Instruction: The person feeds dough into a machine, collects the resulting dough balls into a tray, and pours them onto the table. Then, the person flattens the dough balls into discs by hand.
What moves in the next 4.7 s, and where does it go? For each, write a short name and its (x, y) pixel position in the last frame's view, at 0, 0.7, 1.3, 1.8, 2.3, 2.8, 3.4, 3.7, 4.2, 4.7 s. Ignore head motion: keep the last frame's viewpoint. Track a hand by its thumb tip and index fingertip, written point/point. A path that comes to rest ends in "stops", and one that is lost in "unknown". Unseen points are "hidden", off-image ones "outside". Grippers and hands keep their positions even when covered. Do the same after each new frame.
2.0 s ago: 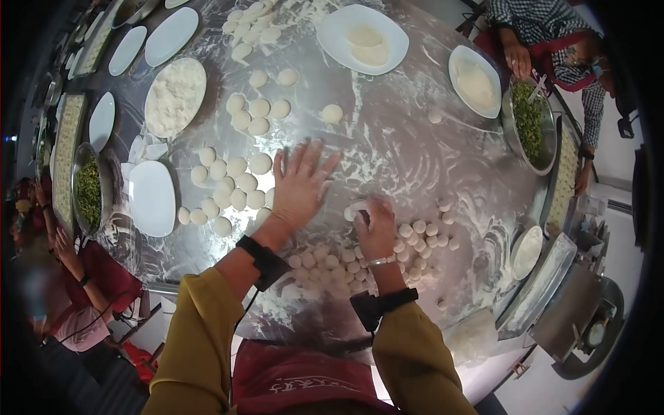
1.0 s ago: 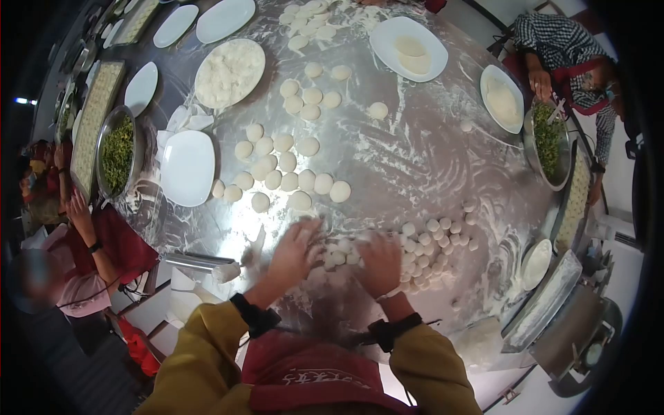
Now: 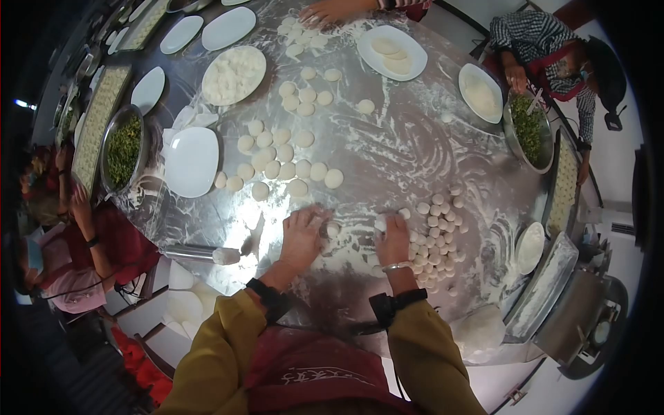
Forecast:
dough ball: (332, 229) (315, 201) (298, 172) stops
dough ball: (381, 223) (353, 226) (317, 217) (283, 207) stops
dough ball: (405, 214) (405, 214) (391, 214) (360, 211) (326, 208) (293, 205) stops
dough ball: hidden hidden hidden (385, 221) (359, 209) (343, 201) (323, 193) stops
dough ball: hidden hidden hidden hidden hidden hidden hidden hidden (357, 223) (329, 204)
left hand: (320, 234)/(328, 212) (336, 200)/(345, 175) (372, 211)/(381, 186) (387, 216)/(398, 193) (356, 191)/(366, 167) (382, 211)/(395, 189) (394, 226)/(408, 205) (370, 204)/(382, 182) (363, 196)/(372, 173) (391, 213)/(402, 190)
right hand: (377, 234)/(384, 218) (352, 234)/(360, 216) (387, 223)/(395, 209) (383, 243)/(392, 227) (361, 227)/(367, 215) (364, 259)/(375, 246) (377, 278)/(386, 262) (365, 245)/(372, 234) (356, 234)/(365, 218) (393, 230)/(406, 218)

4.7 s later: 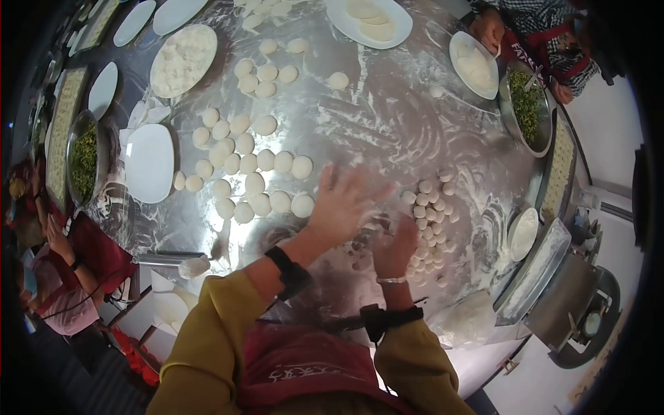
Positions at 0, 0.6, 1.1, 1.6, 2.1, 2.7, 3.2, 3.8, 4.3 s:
dough ball: hidden (353, 217) (334, 214) (316, 210) hidden hidden hidden hidden hidden
left hand: (371, 211)/(384, 185) (341, 211)/(347, 191) (344, 228)/(356, 210) (319, 253)/(324, 237) (358, 229)/(363, 198) (339, 208)/(348, 182) (376, 230)/(387, 201) (330, 209)/(339, 180) (332, 205)/(339, 176)
right hand: (375, 227)/(389, 212) (367, 225)/(367, 212) (356, 234)/(368, 215) (362, 267)/(356, 258) (383, 247)/(391, 231) (354, 232)/(370, 207) (364, 262)/(374, 240) (366, 245)/(373, 222) (349, 248)/(362, 223)

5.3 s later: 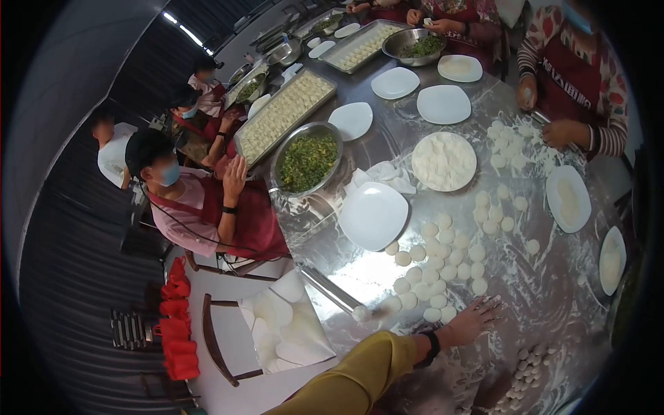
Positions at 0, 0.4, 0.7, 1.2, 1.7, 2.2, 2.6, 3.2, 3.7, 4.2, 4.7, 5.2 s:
dough ball: (581, 279) (581, 279) (581, 279) (581, 279) (581, 279) (581, 279) (581, 279) (581, 279) (581, 279) (581, 279) (581, 279) (564, 288)
left hand: (486, 332)/(506, 317) (476, 370)/(491, 358) (464, 386)/(476, 377) (467, 398)/(472, 392) (442, 372)/(452, 365) (450, 354)/(458, 349) (461, 350)/(470, 344) (488, 366)/(508, 354) (501, 365)/(523, 350) (502, 332)/(521, 317) (493, 327)/(513, 312) (494, 325)/(511, 311)
right hand: (488, 376)/(505, 367) (500, 374)/(509, 367) (487, 379)/(501, 371) (490, 391)/(500, 386) (460, 388)/(474, 381) (460, 366)/(474, 359) (463, 368)/(476, 359) (485, 378)/(498, 369) (505, 374)/(518, 370) (537, 354)/(553, 345) (537, 353)/(549, 341) (557, 289)/(571, 275)

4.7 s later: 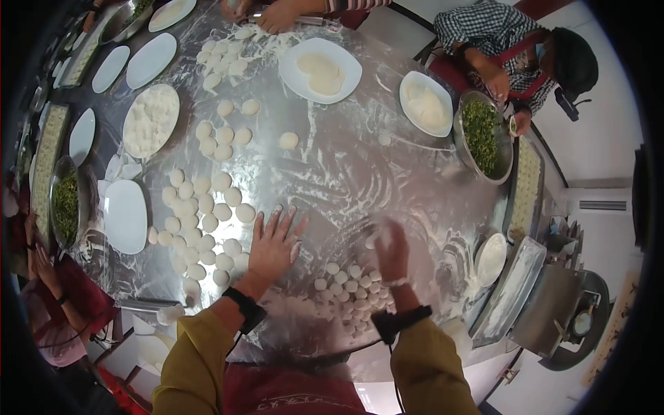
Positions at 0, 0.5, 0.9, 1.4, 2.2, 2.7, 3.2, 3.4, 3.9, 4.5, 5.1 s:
dough ball: (385, 138) (368, 157) (375, 224) stops
dough ball: hidden hidden hidden hidden hidden (333, 296) (328, 291) (306, 288) (290, 283) (270, 278) hidden
left hand: (296, 245)/(305, 219) (294, 243)/(302, 219) (292, 246)/(302, 221) (302, 310)/(307, 297) (300, 322)/(303, 306) (310, 295)/(310, 275) (327, 275)/(337, 253) (289, 258)/(297, 233) (340, 279)/(349, 257) (345, 280)/(354, 258) (297, 266)/(307, 244)
right hand: (375, 240)/(380, 221) (359, 162)/(368, 141) (301, 301)/(297, 277) (354, 310)/(361, 289) (332, 309)/(340, 296) (329, 302)/(340, 286) (325, 297)/(333, 284) (302, 297)/(313, 281) (349, 290)/(361, 276) (364, 290)/(378, 277) (312, 297)/(317, 285)

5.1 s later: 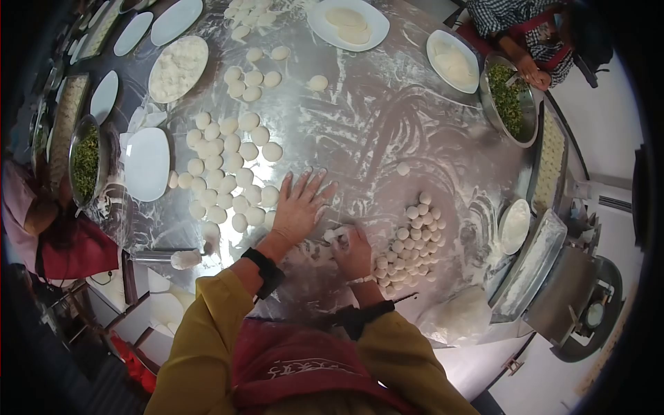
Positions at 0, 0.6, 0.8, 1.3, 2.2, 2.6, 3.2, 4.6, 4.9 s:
dough ball: (403, 169) (403, 169) (403, 169) (403, 169) (334, 237) hidden hidden hidden hidden
left hand: (322, 207)/(334, 183) (370, 241)/(382, 213) (367, 259)/(381, 232) (315, 201)/(320, 174) (323, 203)/(333, 179) (374, 235)/(388, 213) (327, 207)/(342, 184) (342, 234)/(348, 207) (372, 248)/(383, 221)
right hand: (336, 242)/(342, 230) (389, 238)/(403, 225) (384, 235)/(399, 224) (336, 235)/(340, 220) (334, 240)/(337, 228) (371, 273)/(389, 250) (386, 260)/(396, 238) (338, 256)/(348, 240) (395, 256)/(405, 237)

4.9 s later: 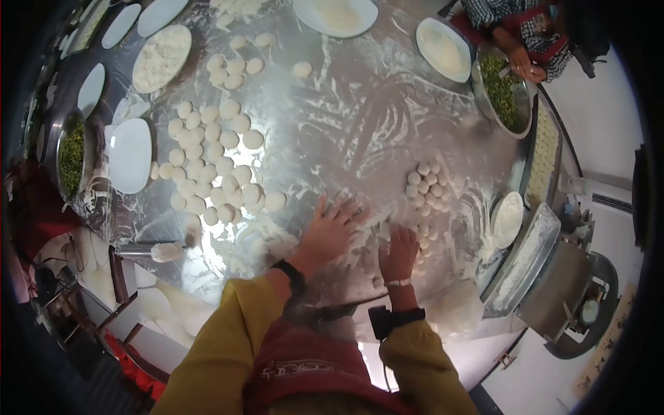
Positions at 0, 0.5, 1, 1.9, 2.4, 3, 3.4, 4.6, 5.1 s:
dough ball: hidden hidden hidden (376, 291) (322, 239) hidden hidden hidden hidden
dough ball: hidden hidden hidden hidden hidden (381, 267) (335, 241) (301, 222) (301, 222)
left hand: (357, 240)/(368, 212) (308, 204)/(318, 176) (369, 226)/(381, 201) (371, 232)/(385, 208) (320, 208)/(332, 182) (366, 234)/(380, 210) (330, 214)/(343, 187) (367, 231)/(383, 205) (355, 226)/(371, 204)
right hand: (382, 248)/(392, 229) (320, 235)/(322, 220) (362, 280)/(371, 269) (367, 292)/(380, 283) (315, 244)/(328, 233) (373, 275)/(385, 262) (330, 248)/(341, 235) (365, 259)/(382, 247) (363, 253)/(377, 243)

